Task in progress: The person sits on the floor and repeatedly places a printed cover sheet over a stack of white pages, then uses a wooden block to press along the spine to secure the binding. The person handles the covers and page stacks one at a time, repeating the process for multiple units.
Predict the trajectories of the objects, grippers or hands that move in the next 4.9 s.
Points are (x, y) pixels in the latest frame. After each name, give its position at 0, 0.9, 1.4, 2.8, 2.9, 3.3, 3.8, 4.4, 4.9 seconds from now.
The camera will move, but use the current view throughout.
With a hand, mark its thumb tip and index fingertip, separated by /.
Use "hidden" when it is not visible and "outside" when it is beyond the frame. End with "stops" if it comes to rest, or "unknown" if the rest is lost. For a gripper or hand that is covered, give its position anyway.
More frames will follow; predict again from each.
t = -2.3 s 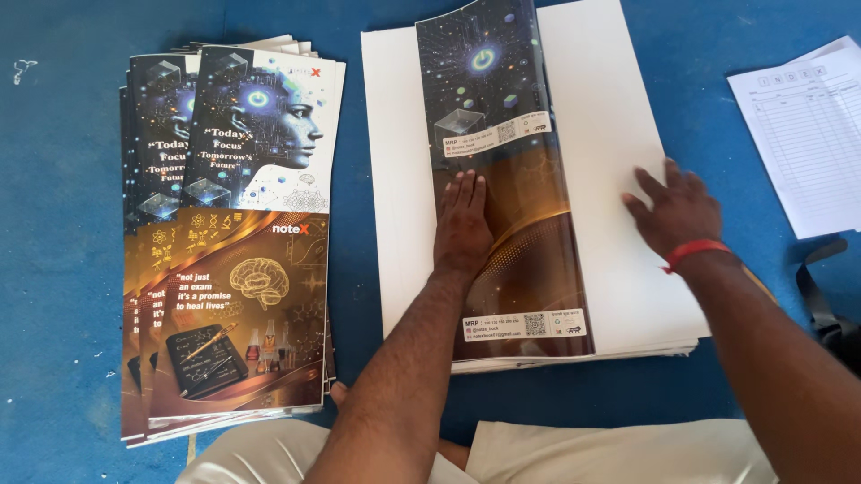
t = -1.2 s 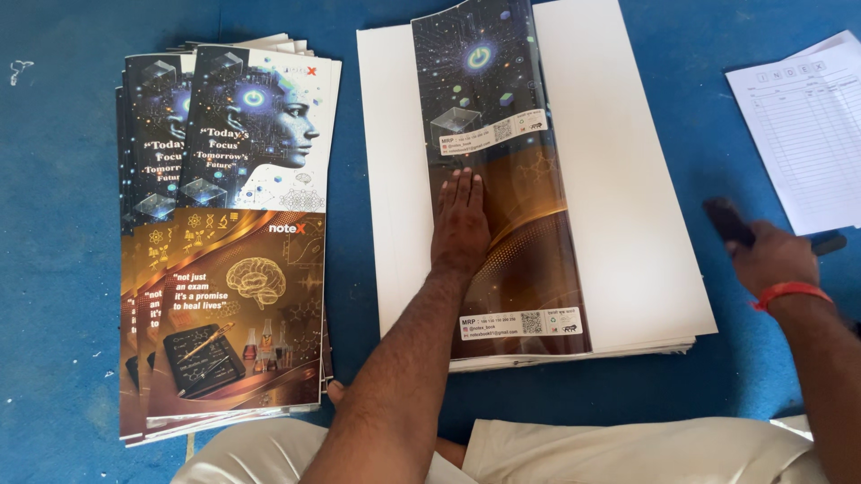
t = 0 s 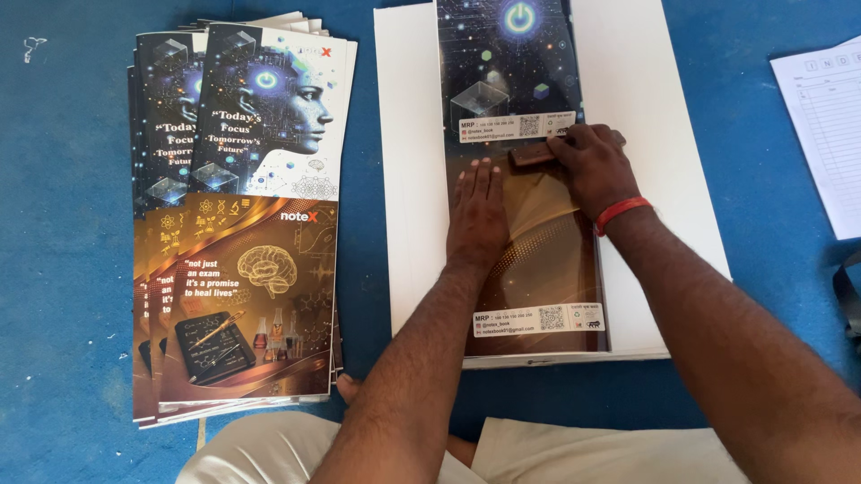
dark brown wooden block: (549, 152) (560, 181) (569, 203) (578, 274) (579, 279) (581, 307) (583, 340) (585, 391) (638, 355)
left hand: (492, 201)/(495, 167) (492, 203)/(496, 168) (492, 202)/(496, 166) (523, 203)/(498, 170) (536, 205)/(499, 166) (552, 249)/(501, 168) (548, 252)/(499, 168) (545, 253)/(496, 170) (528, 263)/(483, 179)
right hand: (554, 169)/(550, 144) (576, 187)/(558, 169) (581, 209)/(563, 187) (586, 280)/(571, 254) (591, 282)/(573, 259) (595, 305)/(576, 280) (601, 337)/(577, 319) (600, 385)/(573, 369) (644, 344)/(624, 331)

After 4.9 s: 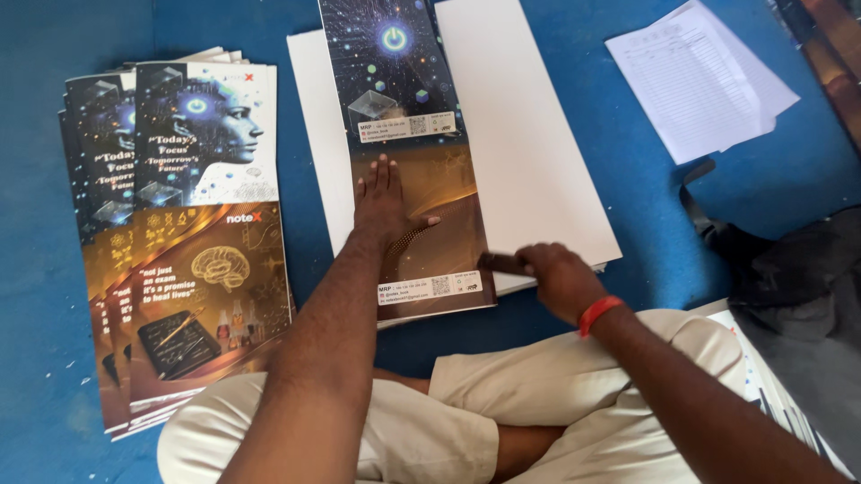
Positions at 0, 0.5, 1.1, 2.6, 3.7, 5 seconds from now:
dark brown wooden block: (517, 265) (469, 254) (473, 226) (475, 160) (461, 127) (451, 100)
printed notebook cover sheet with white inside: (412, 148) (395, 154) (392, 153) (391, 162) stops
left hand: (439, 224)/(390, 160) (405, 210)/(387, 177) (404, 211)/(387, 178) (402, 214)/(385, 180) stops
right hand: (533, 266)/(518, 260) (468, 275)/(469, 248) (470, 247)/(479, 227) (453, 206)/(458, 170) (450, 173)/(444, 137) (437, 145)/(433, 109)

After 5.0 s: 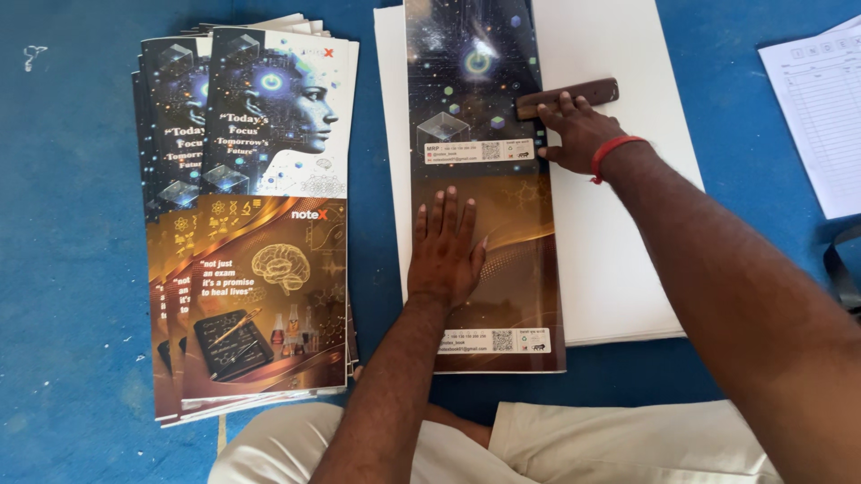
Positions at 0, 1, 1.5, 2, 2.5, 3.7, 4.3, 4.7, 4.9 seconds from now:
dark brown wooden block: (566, 98) (559, 71) (560, 59) (554, 40) (552, 23) (622, 69) (637, 228) (662, 291) (687, 277)
printed notebook cover sheet with white inside: (482, 177) (480, 176) (477, 176) (476, 177) (474, 178) (476, 173) (473, 181) (507, 187) (508, 194)
left hand: (482, 242)/(468, 201) (481, 240)/(465, 200) (478, 243)/(465, 202) (477, 242)/(462, 202) (475, 240)/(460, 200) (477, 235)/(461, 193) (479, 240)/(459, 200) (581, 313)/(542, 263) (585, 325)/(543, 269)
right hand: (540, 153)/(541, 106) (565, 116)/(533, 77) (562, 100)/(533, 63) (553, 85)/(529, 46) (536, 63)/(526, 24) (604, 112)/(595, 68) (629, 277)/(607, 230) (658, 294)/(663, 257) (676, 291)/(713, 271)

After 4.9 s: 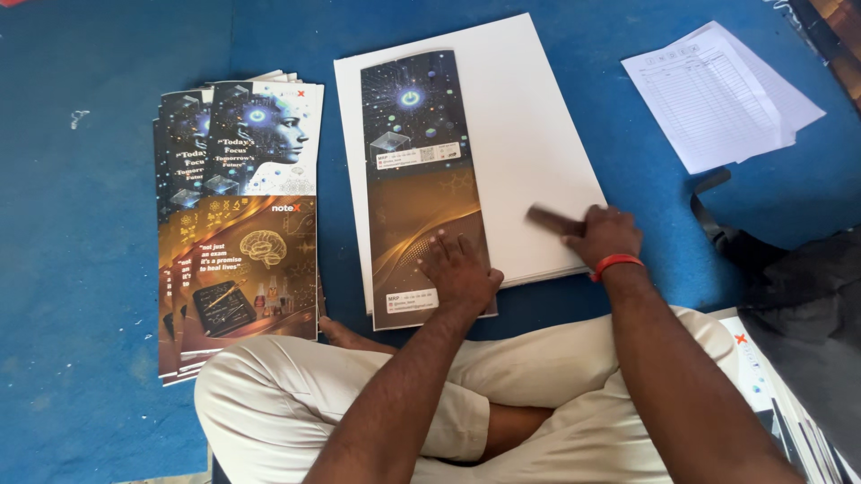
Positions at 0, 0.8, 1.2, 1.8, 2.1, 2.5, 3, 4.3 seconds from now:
dark brown wooden block: (565, 225) (647, 203) (643, 210) stops
printed notebook cover sheet with white inside: (422, 175) (502, 115) (487, 173) (474, 162) (463, 152) (460, 147) stops
left hand: (496, 274)/(460, 235) (451, 190)/(447, 155) (447, 258)/(440, 252) (434, 240)/(431, 235) (428, 241)/(425, 236) (422, 240)/(420, 236) (422, 240)/(418, 234) (440, 265)/(436, 272)
right hand: (564, 241)/(590, 224) (612, 212)/(623, 187) (593, 221)/(591, 211) (543, 238)/(547, 230) (539, 234)/(540, 232) (535, 235)/(536, 236) stops

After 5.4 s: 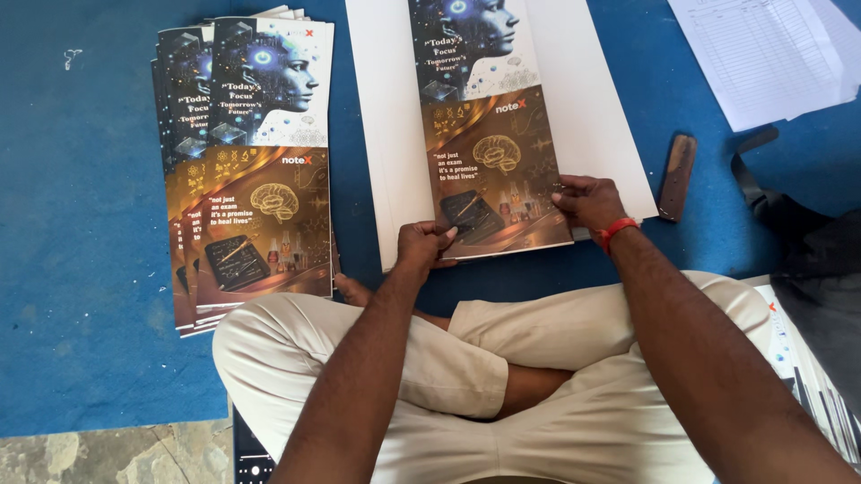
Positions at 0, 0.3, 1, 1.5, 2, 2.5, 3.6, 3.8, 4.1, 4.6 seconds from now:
printed notebook cover sheet with white inside: (483, 100) (491, 73) (496, 50) (497, 69) (487, 121) (366, 113) (231, 162) stops
left hand: (456, 230)/(452, 236) (455, 225)/(454, 226) (454, 223)/(452, 225) (455, 229)/(452, 218) (443, 204)/(442, 210) (316, 170)/(307, 167) (222, 187)/(193, 170) (324, 158)/(306, 137) (454, 225)/(430, 179) (457, 239)/(435, 178)
right hand: (555, 196)/(556, 179) (561, 190)/(559, 174) (565, 188)/(564, 176) (563, 198)/(561, 188) (556, 214)/(554, 198) (563, 201)/(557, 197) (557, 199)/(553, 196) (558, 200)/(554, 198) (567, 194)/(561, 192) (614, 144)/(648, 116)

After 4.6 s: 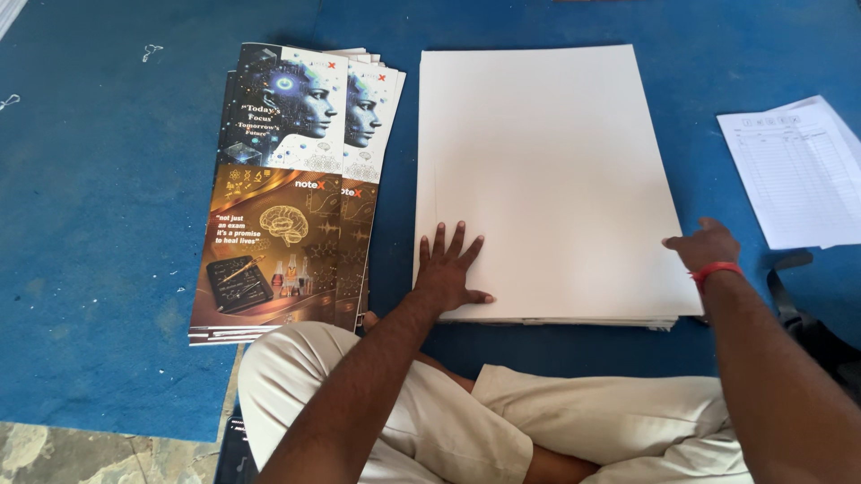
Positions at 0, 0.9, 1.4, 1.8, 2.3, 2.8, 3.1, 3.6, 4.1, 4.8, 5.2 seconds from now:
printed notebook cover sheet with white inside: (545, 177) (552, 169) (519, 152) (521, 159) (519, 173) stops
left hand: (492, 305)/(481, 239) (494, 310)/(489, 244) (483, 221)/(471, 190) (485, 236)/(475, 199) (461, 205)/(449, 188) (460, 199)/(445, 192) (462, 199)/(445, 189) (485, 200)/(479, 181) (498, 207)/(489, 168) (480, 209)/(488, 178) (481, 207)/(488, 177)
right hand: (664, 240)/(701, 220) (517, 212)/(537, 171) (494, 226)/(491, 196) (529, 174)/(538, 130) (501, 187)/(522, 137) (496, 188)/(518, 139) (496, 191)/(518, 142) (495, 191)/(518, 145) (495, 186)/(518, 141) (649, 234)/(659, 212) (702, 286)/(751, 278)

